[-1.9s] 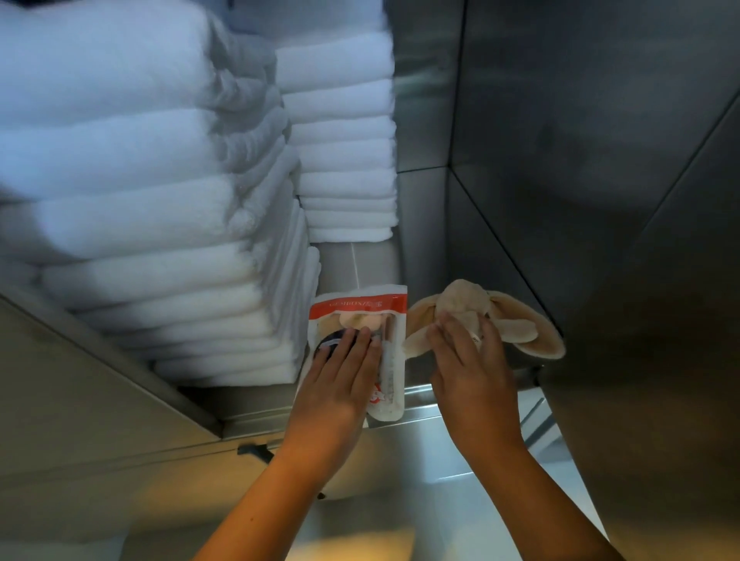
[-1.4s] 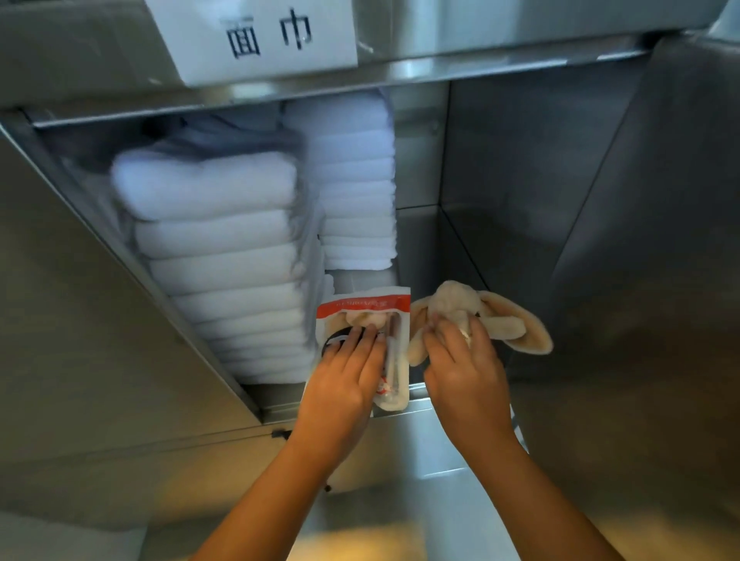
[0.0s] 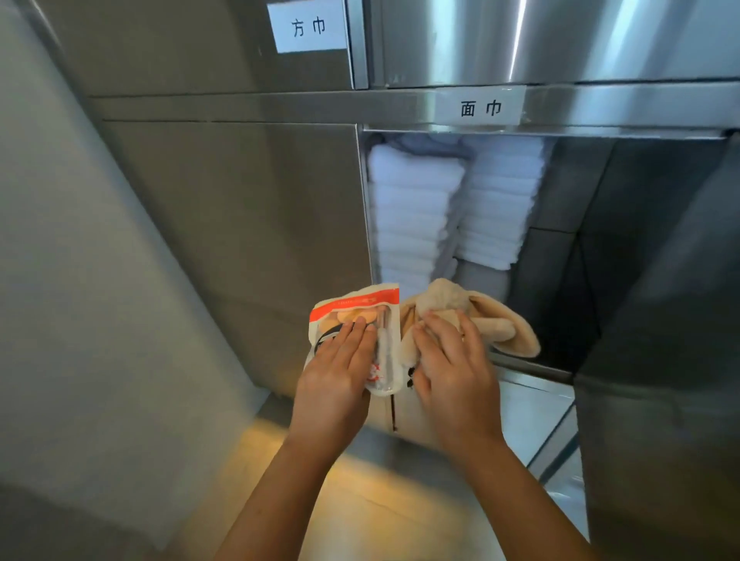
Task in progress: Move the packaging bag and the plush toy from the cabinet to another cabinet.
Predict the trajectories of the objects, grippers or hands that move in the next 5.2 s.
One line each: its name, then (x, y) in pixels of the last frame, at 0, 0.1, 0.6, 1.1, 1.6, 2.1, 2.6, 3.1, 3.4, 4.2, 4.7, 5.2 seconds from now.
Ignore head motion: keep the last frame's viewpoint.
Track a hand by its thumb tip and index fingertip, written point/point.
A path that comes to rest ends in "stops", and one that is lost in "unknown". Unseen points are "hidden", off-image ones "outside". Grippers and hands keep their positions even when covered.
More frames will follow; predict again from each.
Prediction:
white packaging bag with red stripe: (358, 333) (338, 347) (273, 479) outside outside hidden hidden hidden hidden hidden hidden hidden
beige plush bunny toy: (451, 324) (436, 337) (393, 497) outside hidden hidden hidden hidden hidden hidden hidden hidden
left hand: (350, 368)/(364, 331) (332, 394)/(345, 347) (294, 548)/(290, 479) outside outside unknown
right hand: (429, 356)/(424, 328) (415, 370)/(412, 341) (372, 512)/(366, 479) outside outside unknown

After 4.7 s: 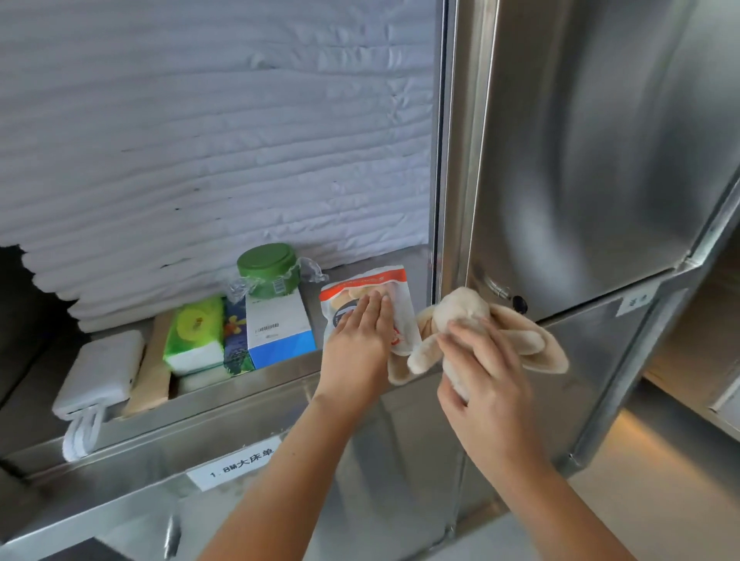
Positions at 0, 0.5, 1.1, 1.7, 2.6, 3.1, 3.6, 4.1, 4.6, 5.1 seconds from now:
white packaging bag with red stripe: (369, 307) (358, 303) (350, 290) (345, 302) stops
beige plush bunny toy: (472, 334) (466, 336) (458, 332) (442, 337) (351, 274) (340, 264) (335, 270) stops
left hand: (367, 379)/(374, 322) (377, 316)/(374, 273) (398, 312)/(366, 269) (362, 343)/(355, 307) (299, 336)/(293, 293) (310, 312)/(305, 272) (315, 322)/(308, 287) (318, 318)/(314, 285) (315, 318)/(306, 285) (279, 364)/(266, 324)
right hand: (464, 363)/(448, 334) (456, 371)/(441, 334) (453, 357)/(437, 329) (440, 365)/(422, 336) (338, 302)/(326, 275) (322, 294)/(316, 266) (326, 320)/(326, 275) (326, 310)/(316, 269) (321, 310)/(314, 270) (305, 350)/(296, 309)

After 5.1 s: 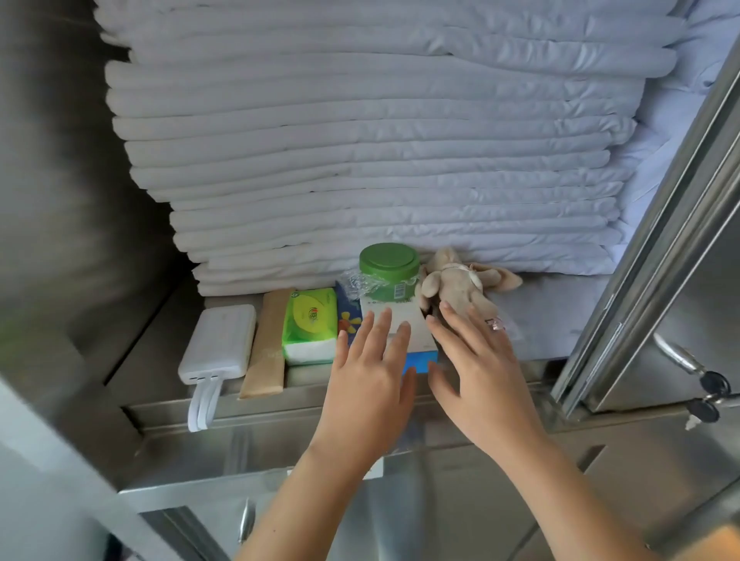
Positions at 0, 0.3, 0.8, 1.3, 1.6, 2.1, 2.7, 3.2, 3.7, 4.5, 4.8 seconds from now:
long blue box with flower print: (348, 315) (348, 315) (348, 315) (348, 315) (348, 315) (348, 315) (348, 315) (348, 315) (348, 315) (350, 330) (350, 332)
left hand: (402, 381)/(398, 334) (381, 425)/(377, 372) (403, 444)/(396, 392) (425, 482)/(412, 429) (408, 489)/(392, 437) (303, 487)/(297, 430) (273, 440)/(277, 392) (278, 423)/(279, 378) (272, 423)/(280, 381) (250, 419)/(277, 401) (252, 425)/(277, 388)
right hand: (434, 373)/(432, 324) (420, 416)/(416, 361) (443, 433)/(439, 371) (439, 477)/(437, 412) (424, 486)/(422, 420) (340, 480)/(337, 413) (337, 434)/(332, 377) (338, 408)/(332, 361) (346, 411)/(335, 372) (370, 405)/(347, 367) (373, 418)/(348, 378)

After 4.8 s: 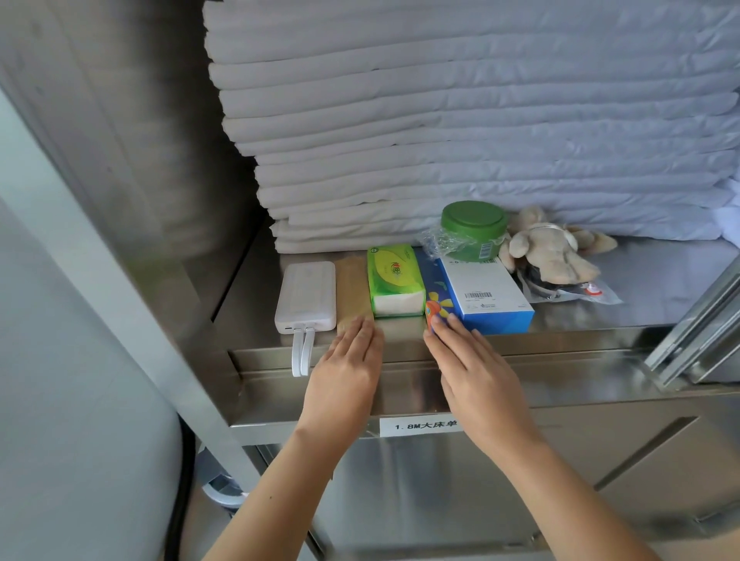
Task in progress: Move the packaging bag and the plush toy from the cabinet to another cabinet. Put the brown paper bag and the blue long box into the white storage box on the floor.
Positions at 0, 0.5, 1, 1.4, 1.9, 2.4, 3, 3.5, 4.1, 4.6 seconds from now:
brown paper bag: (353, 298) (353, 298) (351, 294) (348, 301) (351, 298) (363, 311) (334, 411) outside hidden hidden
long blue box with flower print: (435, 291) (434, 289) (437, 290) (437, 300) (441, 288) (450, 299) (408, 386) outside hidden hidden
left hand: (344, 376)/(366, 342) (343, 377)/(361, 343) (335, 382)/(359, 344) (338, 369)/(355, 349) (333, 376)/(359, 342) (367, 374)/(382, 346) (337, 551)/(368, 479) outside unknown
right hand: (461, 376)/(437, 336) (457, 371)/(429, 334) (453, 374)/(428, 333) (456, 379)/(429, 345) (467, 369)/(439, 330) (483, 387)/(457, 348) (471, 486)/(433, 465) outside unknown

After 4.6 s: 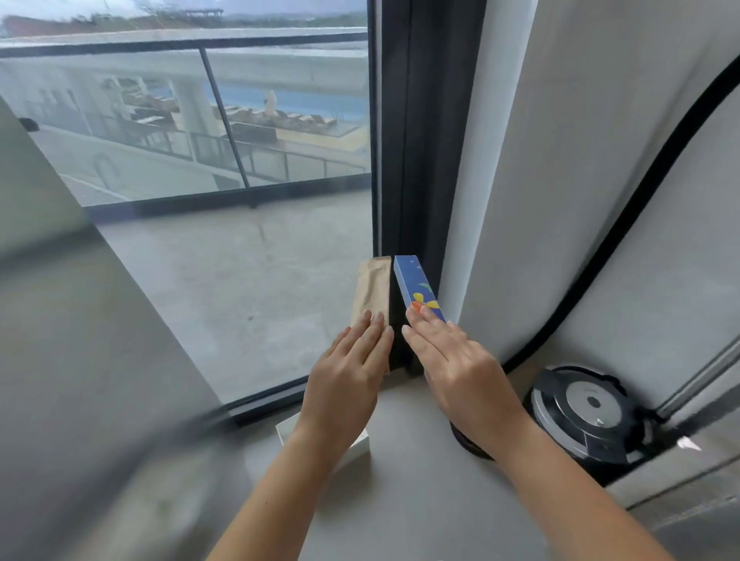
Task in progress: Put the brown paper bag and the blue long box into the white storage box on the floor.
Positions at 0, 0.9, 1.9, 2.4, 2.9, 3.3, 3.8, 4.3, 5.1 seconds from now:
brown paper bag: (372, 301) (321, 318) (319, 416) (325, 429) (324, 433) (326, 434) (323, 436) (325, 434) (338, 440)
long blue box with flower print: (417, 294) (340, 314) (332, 405) (335, 419) (335, 424) (335, 426) (332, 427) (335, 426) (351, 433)
left hand: (358, 354)/(381, 330) (317, 354)/(325, 336) (317, 426)/(321, 413) (323, 446)/(327, 432) (323, 451)/(327, 437) (326, 449)/(330, 439) (323, 464)/(328, 446) (326, 449)/(329, 438) (341, 450)/(345, 433)
right hand: (436, 353)/(413, 324) (356, 343)/(343, 331) (343, 418)/(334, 411) (347, 432)/(337, 427) (350, 439)/(338, 432) (349, 441)/(337, 434) (348, 444)/(335, 435) (342, 431)/(330, 425) (356, 443)/(345, 434)

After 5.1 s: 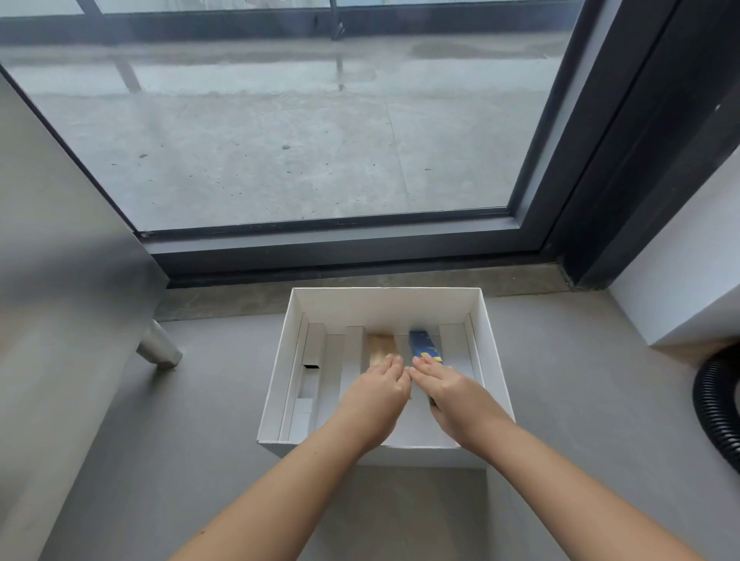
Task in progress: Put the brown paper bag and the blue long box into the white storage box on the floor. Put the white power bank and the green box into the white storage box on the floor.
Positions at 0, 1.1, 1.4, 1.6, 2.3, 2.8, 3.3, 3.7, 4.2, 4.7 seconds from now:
brown paper bag: (383, 353) (393, 382) (393, 382) (393, 382) (393, 382) hidden hidden hidden hidden hidden
long blue box with flower print: (425, 350) (425, 392) (425, 392) (425, 392) (425, 392) (425, 392) hidden hidden hidden hidden
left hand: (383, 387)/(403, 350) (398, 434)/(381, 349) (386, 385)/(378, 324) (381, 355)/(371, 302) unknown
right hand: (429, 383)/(403, 351) (407, 436)/(403, 365) (400, 394)/(391, 347) (411, 359)/(398, 317) unknown

